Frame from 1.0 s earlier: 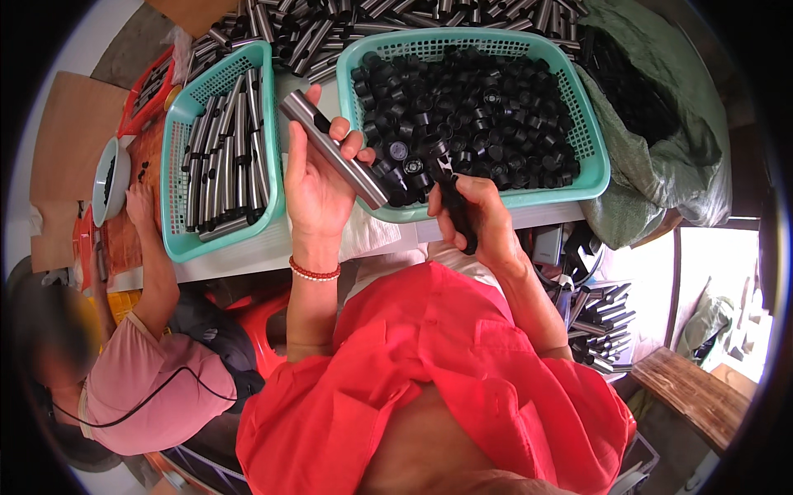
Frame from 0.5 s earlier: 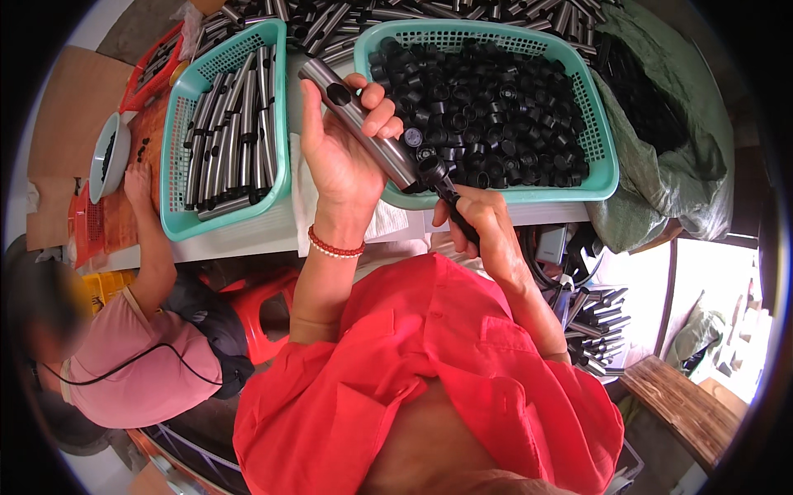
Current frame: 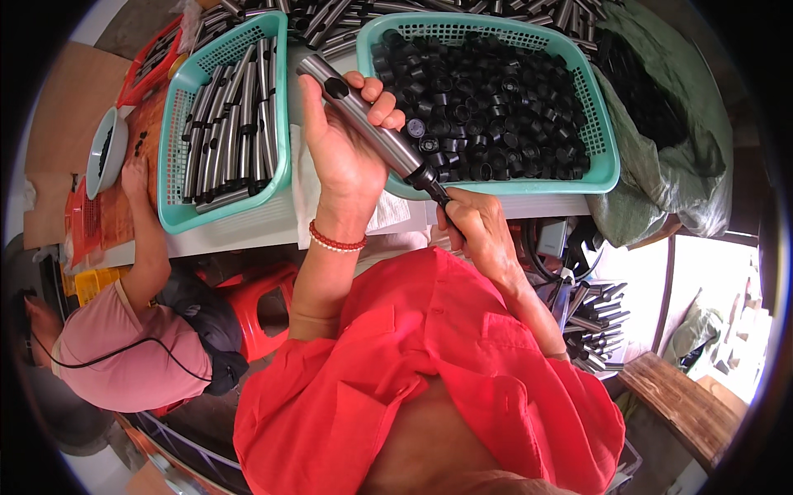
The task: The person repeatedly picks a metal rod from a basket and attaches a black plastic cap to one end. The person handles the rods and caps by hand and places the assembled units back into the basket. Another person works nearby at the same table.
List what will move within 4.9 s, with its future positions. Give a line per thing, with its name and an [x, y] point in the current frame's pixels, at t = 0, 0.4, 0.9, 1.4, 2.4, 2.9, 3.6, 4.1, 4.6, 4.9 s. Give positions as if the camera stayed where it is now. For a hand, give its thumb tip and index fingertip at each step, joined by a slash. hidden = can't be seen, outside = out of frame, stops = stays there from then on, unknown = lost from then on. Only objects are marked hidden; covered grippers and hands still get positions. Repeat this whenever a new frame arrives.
steel tube with oval side opening: [359, 114] [381, 128] [384, 135] [387, 142] [392, 146] [384, 147] [380, 150] [378, 148] [389, 138] [379, 142]
long black plastic insert with cap: [441, 198] [450, 221] [445, 224] [442, 225] [458, 218] [458, 211] [458, 215] [460, 207] [487, 212] [464, 195]
left hand: [299, 80]/[354, 85] [323, 85]/[391, 101] [334, 94]/[389, 111] [335, 103]/[396, 120] [339, 110]/[391, 126] [332, 116]/[382, 122] [319, 126]/[378, 129] [345, 107]/[376, 124] [356, 97]/[387, 113] [337, 101]/[372, 119]
right hand: [452, 209]/[455, 224] [447, 206]/[448, 232] [444, 198]/[427, 225] [438, 213]/[437, 226] [469, 215]/[470, 177] [477, 199]/[485, 172] [475, 202]/[483, 172] [484, 184]/[483, 159] [522, 247]/[544, 118] [512, 287]/[575, 128]

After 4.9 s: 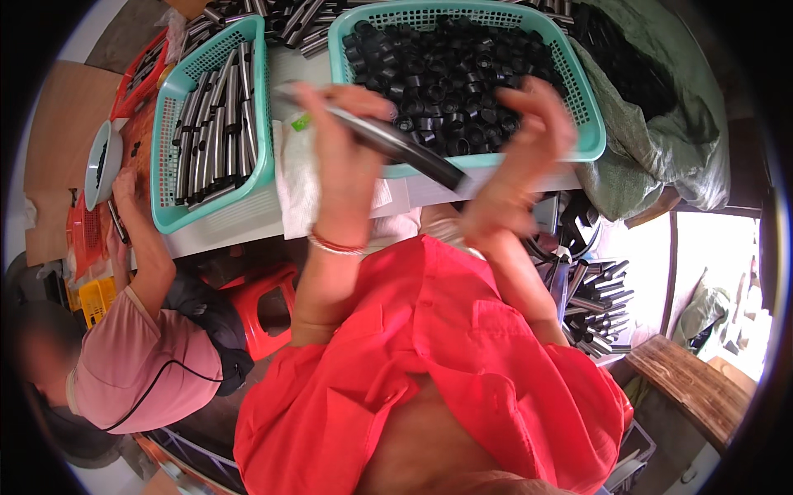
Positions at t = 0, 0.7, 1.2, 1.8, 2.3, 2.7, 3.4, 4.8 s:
steel tube with oval side opening: [347, 121] [382, 109] [375, 113] [379, 132] [392, 150] [386, 158] [393, 154] [394, 153]
long black plastic insert with cap: [436, 167] [454, 155] [460, 136] [471, 153] [482, 164] [481, 166] [484, 162] [462, 194]
left hand: [303, 86]/[339, 100] [345, 80]/[375, 85] [387, 104]/[393, 90] [397, 136]/[405, 110] [439, 164]/[432, 130] [432, 172]/[426, 131] [421, 161]/[425, 132] [398, 166]/[418, 139]
right hand: [477, 245]/[531, 76] [532, 133]/[492, 61] [467, 138]/[457, 123] [500, 124]/[470, 134] [493, 126]/[468, 127] [488, 124]/[461, 131] [504, 123]/[473, 132] [525, 148]/[528, 83]

